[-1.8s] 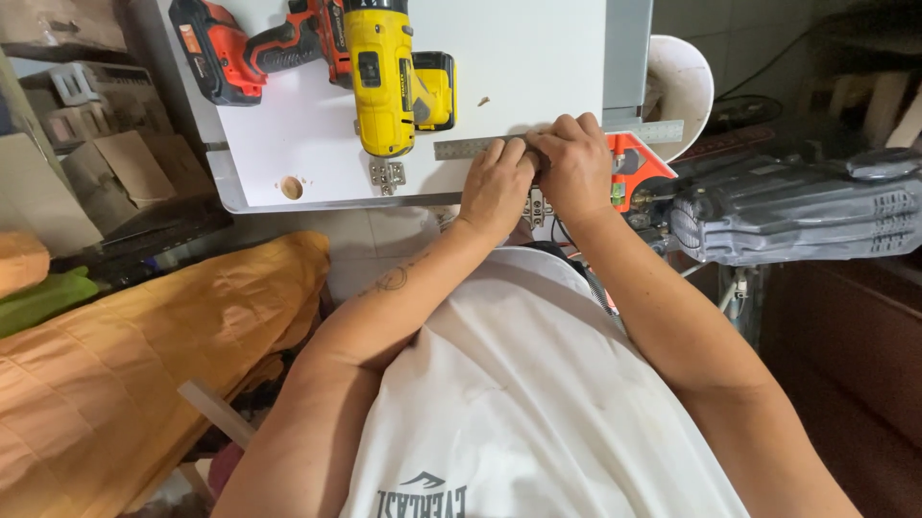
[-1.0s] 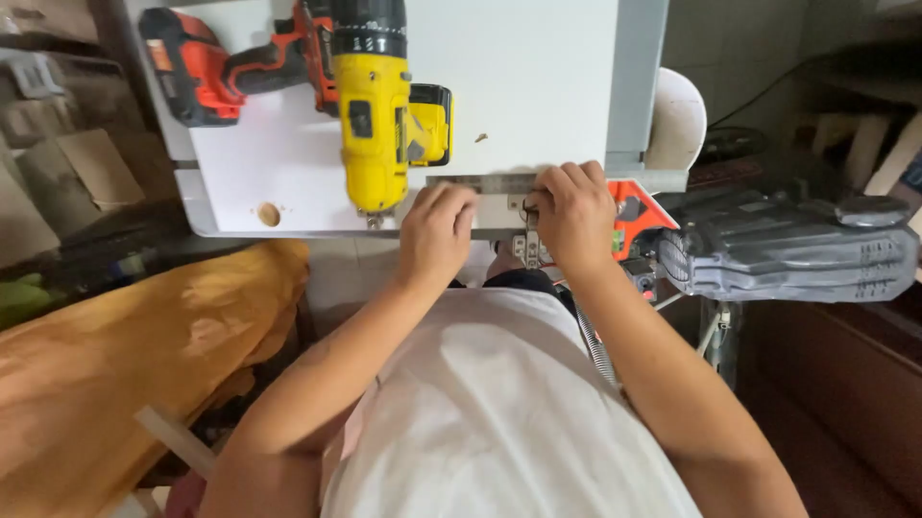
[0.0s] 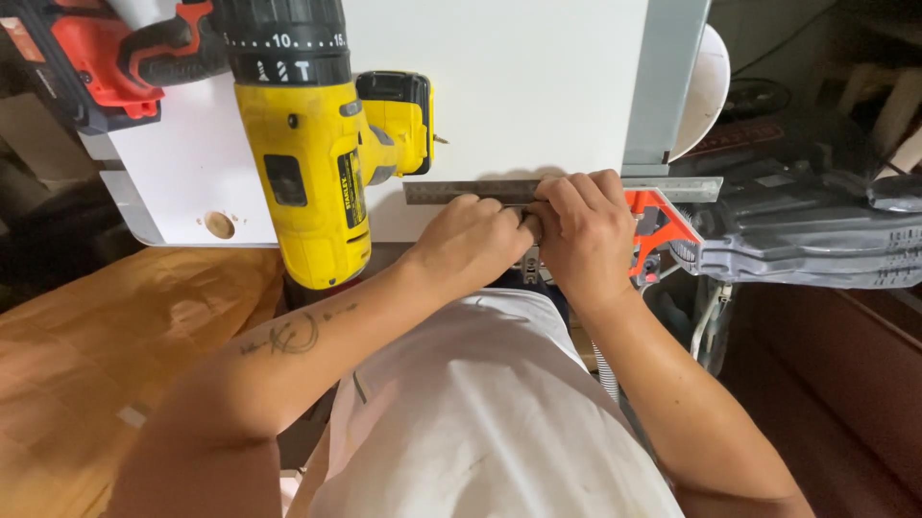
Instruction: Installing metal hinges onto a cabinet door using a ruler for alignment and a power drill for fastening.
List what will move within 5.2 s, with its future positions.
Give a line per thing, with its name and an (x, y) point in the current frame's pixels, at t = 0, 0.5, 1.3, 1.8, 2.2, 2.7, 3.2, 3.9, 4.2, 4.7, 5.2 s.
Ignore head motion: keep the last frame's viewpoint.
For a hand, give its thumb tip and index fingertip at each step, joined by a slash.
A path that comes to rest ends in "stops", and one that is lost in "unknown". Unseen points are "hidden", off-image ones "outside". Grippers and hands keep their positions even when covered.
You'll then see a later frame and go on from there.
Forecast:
left hand: (508, 230)/(523, 227) (504, 225)/(525, 218) (514, 237)/(513, 246) (508, 216)/(496, 231) (516, 221)/(514, 234) (527, 216)/(528, 220) (488, 218)/(497, 207) (501, 211)/(501, 222) (495, 214)/(498, 238) (495, 214)/(506, 225) (495, 212)/(505, 227)
right hand: (545, 195)/(544, 204) (541, 194)/(544, 202) (550, 195)/(545, 199) (553, 218)/(547, 199) (549, 216)/(550, 209) (547, 213)/(549, 211) (541, 208)/(545, 211) stops

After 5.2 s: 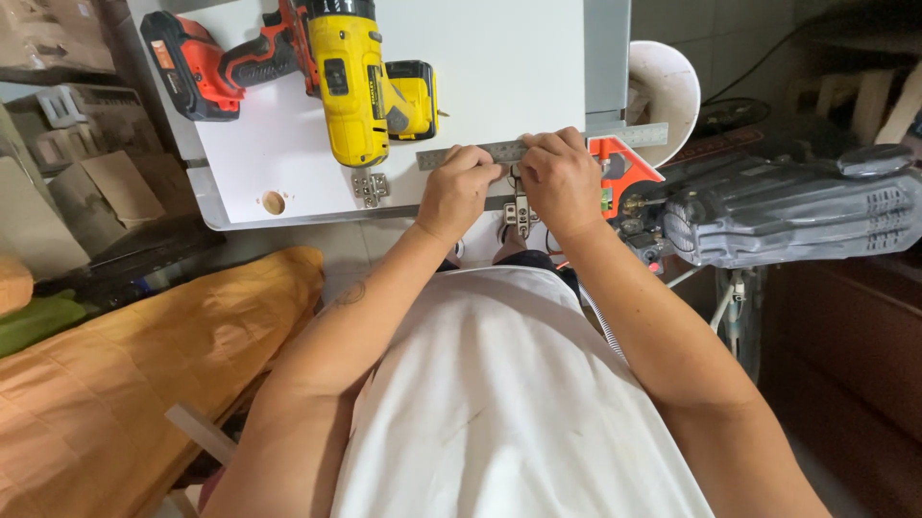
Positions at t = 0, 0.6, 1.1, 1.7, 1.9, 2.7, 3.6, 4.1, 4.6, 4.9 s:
yellow cordless drill: (356, 79) (356, 79) (356, 79) (356, 79) (356, 79) (356, 79) (356, 79) (366, 79) (388, 194) (439, 218)
left hand: (487, 165)/(496, 179) (486, 163)/(501, 174) (506, 166)/(509, 165) (512, 173)/(508, 169) (513, 172)/(507, 169) (513, 173)/(519, 156) (477, 193)/(459, 176) (404, 107)/(376, 61) (389, 232)/(381, 203) (417, 258)/(416, 235)
right hand: (528, 160)/(529, 169) (529, 161)/(528, 169) (660, 125)/(674, 116) (602, 177)/(640, 154) (607, 180)/(641, 160) (616, 185)/(666, 161) (518, 158)/(520, 146) (529, 148)/(524, 156) (514, 166)/(520, 160) (510, 165)/(518, 163)

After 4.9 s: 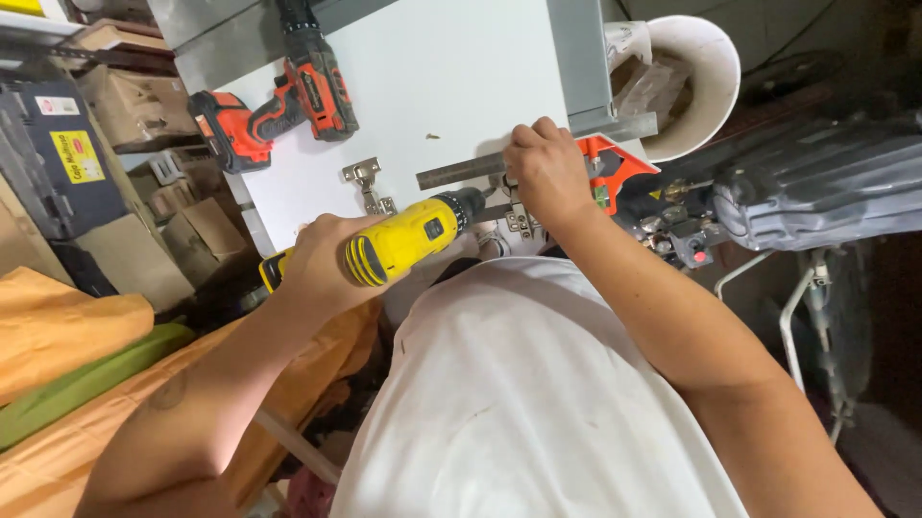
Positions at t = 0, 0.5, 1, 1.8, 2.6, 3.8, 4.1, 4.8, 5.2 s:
yellow cordless drill: (411, 235) (413, 231) (430, 213) (319, 102) (323, 90) (311, 98) stops
combination square with orange head and steel ruler: (589, 144) (587, 145) (588, 146) (588, 147) (589, 142) (609, 140) (611, 135) (560, 146) (553, 146)
left hand: (399, 272)/(396, 252) (391, 271)/(392, 261) (393, 248)/(403, 240) (361, 108)/(347, 88) (380, 107)/(361, 88) (522, 179)/(509, 171) (522, 177)/(512, 159) (529, 177)/(526, 180) (528, 167)/(534, 173)
right hand: (509, 170)/(516, 167) (510, 175)/(516, 170) (512, 177)/(514, 168) (517, 171)/(520, 171) (522, 157)/(521, 164) (523, 155)/(532, 155) (532, 145)/(514, 140) (540, 140)/(519, 138) (558, 156)/(552, 157)

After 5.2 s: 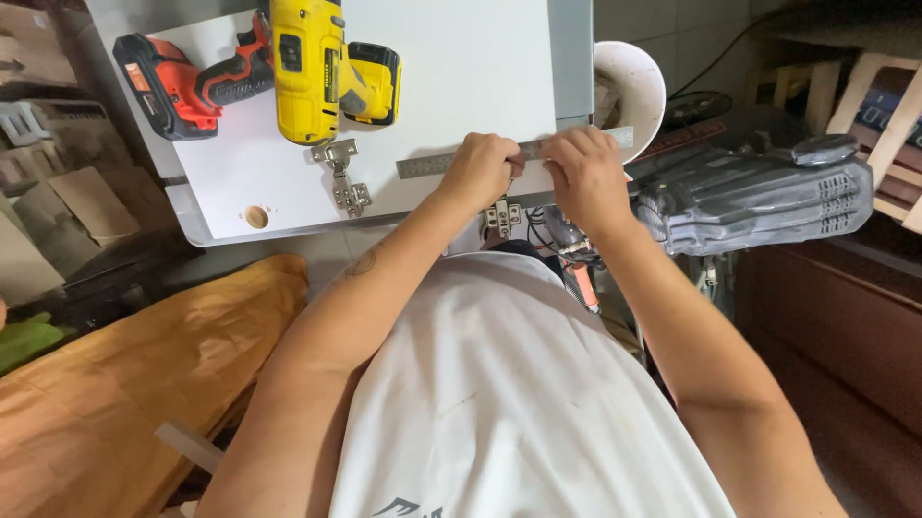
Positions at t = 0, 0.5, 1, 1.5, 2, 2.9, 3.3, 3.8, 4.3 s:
yellow cordless drill: (314, 63) (314, 63) (314, 63) (314, 63) (314, 63) (392, 212) (396, 216) (400, 220) (431, 218)
combination square with orange head and steel ruler: (543, 148) (588, 144) (587, 150) (580, 149) stops
left hand: (511, 166)/(517, 172) (515, 165)/(516, 167) (505, 166)/(506, 162) (506, 161)/(510, 161) (426, 172)/(399, 169) (405, 244)/(378, 224) (422, 241)/(403, 222) (418, 244)/(402, 228) (428, 239)/(409, 230)
right hand: (546, 158)/(542, 159) (522, 181)/(530, 178) (508, 175)/(521, 164) (509, 181)/(520, 167) (509, 178)/(514, 172) stops

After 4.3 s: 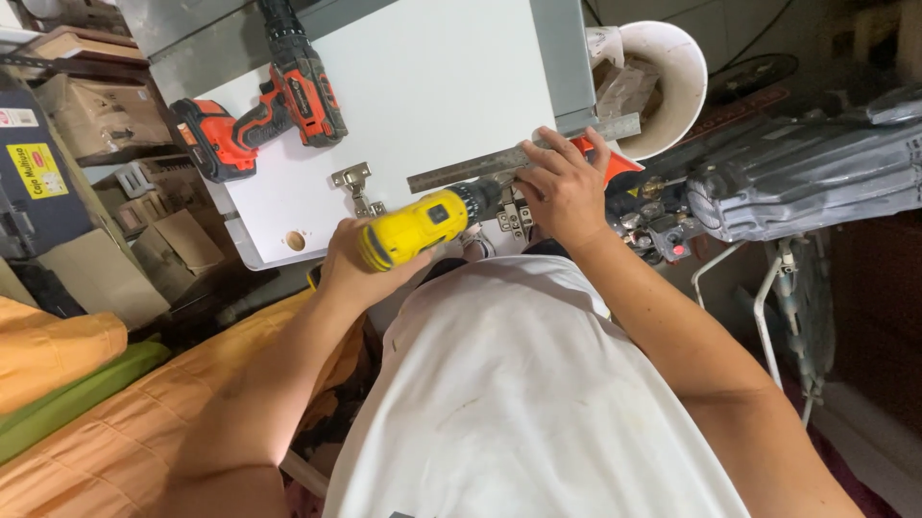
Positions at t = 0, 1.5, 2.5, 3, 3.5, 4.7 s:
yellow cordless drill: (424, 224) (482, 201) (489, 195) (469, 208) (426, 223) (436, 206)
left hand: (426, 244)/(410, 238) (443, 230)/(441, 221) (477, 230)/(462, 218) (445, 238)/(441, 229) (415, 251)/(402, 256) (430, 231)/(405, 242)
right hand: (518, 179)/(517, 174) (593, 154)/(628, 114) stops

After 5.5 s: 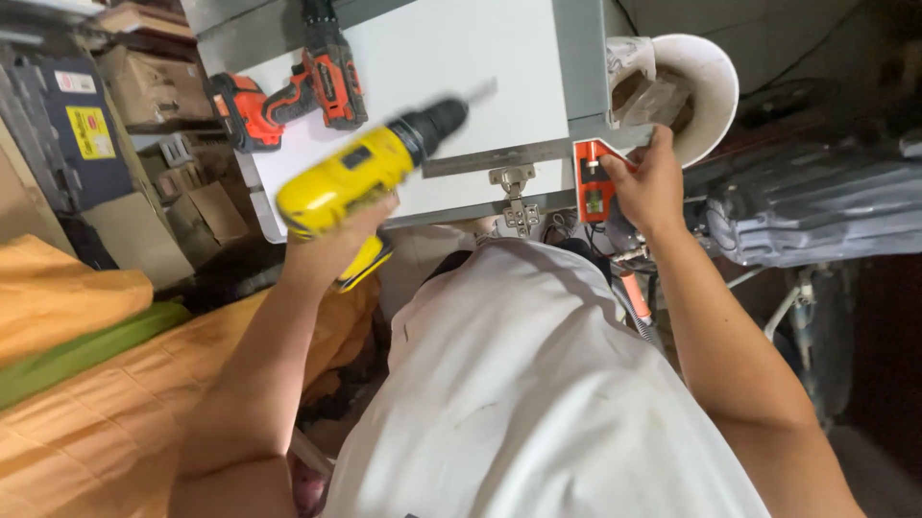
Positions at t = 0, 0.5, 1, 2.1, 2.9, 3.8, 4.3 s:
yellow cordless drill: (360, 170) (368, 120) (385, 108) (364, 121) stops
combination square with orange head and steel ruler: (583, 151) (710, 93) (633, 139) (201, 271) (279, 205) (260, 211) (277, 205)
left hand: (390, 206)/(380, 179) (413, 110)/(400, 123) (430, 128)/(383, 109) (194, 260)/(204, 266) (278, 199)/(258, 193) (245, 194)/(234, 176) outside
right hand: (607, 159)/(644, 134) (758, 135)/(787, 133) (675, 174)/(704, 160) (248, 328)/(248, 291) (322, 251)/(293, 207) (318, 230)/(294, 205) (324, 230)/(304, 207)

